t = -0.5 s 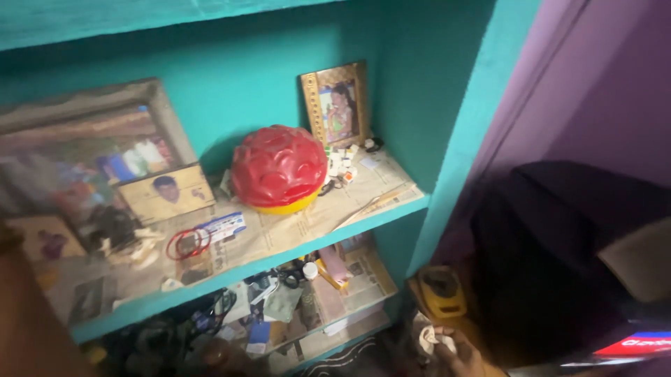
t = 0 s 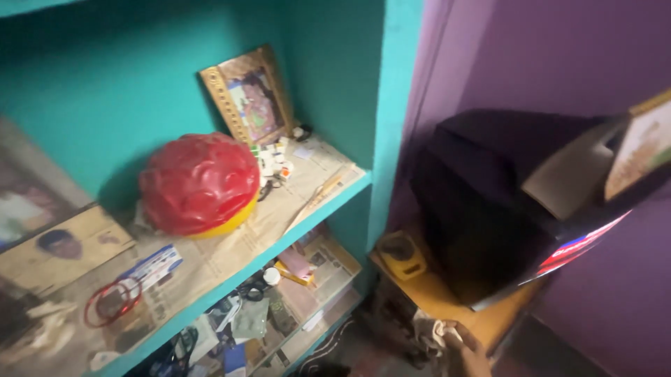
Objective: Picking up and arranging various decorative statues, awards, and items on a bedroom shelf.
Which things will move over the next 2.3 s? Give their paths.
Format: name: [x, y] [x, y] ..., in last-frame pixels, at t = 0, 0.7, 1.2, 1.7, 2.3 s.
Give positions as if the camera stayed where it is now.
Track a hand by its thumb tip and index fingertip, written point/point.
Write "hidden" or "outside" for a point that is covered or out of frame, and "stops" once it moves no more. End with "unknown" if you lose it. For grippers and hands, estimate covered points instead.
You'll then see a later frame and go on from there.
crumpled beige cloth: [434, 334] [458, 292] [497, 339] [526, 349] [530, 343]
right hand: [445, 332]/[438, 323] [485, 304]/[475, 268] [496, 353]/[502, 317] [527, 357]/[533, 331] [531, 352]/[528, 322]

